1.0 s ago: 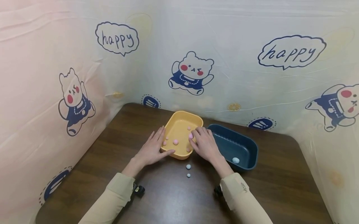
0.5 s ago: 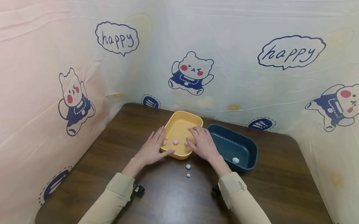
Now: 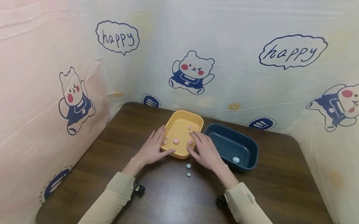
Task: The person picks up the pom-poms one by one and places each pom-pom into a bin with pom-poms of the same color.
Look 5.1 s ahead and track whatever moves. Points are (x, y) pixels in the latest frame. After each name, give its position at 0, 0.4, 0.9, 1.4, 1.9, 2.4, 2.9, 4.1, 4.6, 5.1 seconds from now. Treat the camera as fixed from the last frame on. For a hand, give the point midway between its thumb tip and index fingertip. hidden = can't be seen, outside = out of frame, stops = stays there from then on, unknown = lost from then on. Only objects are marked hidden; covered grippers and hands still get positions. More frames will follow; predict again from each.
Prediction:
medium light blue pom-pom: (188, 166) (188, 166) (188, 166) (188, 166) (188, 166) (188, 166) (189, 166) (191, 164) (197, 160) (207, 150)
right hand: (183, 141) (184, 148) (185, 158) (186, 164) (185, 166) (184, 167) (183, 167) (186, 166) (191, 162) (201, 152)

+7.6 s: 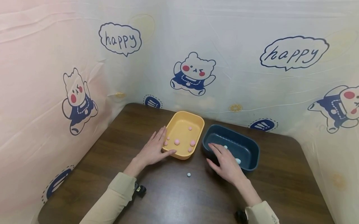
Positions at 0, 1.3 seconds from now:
right hand: (202, 153) (184, 177)

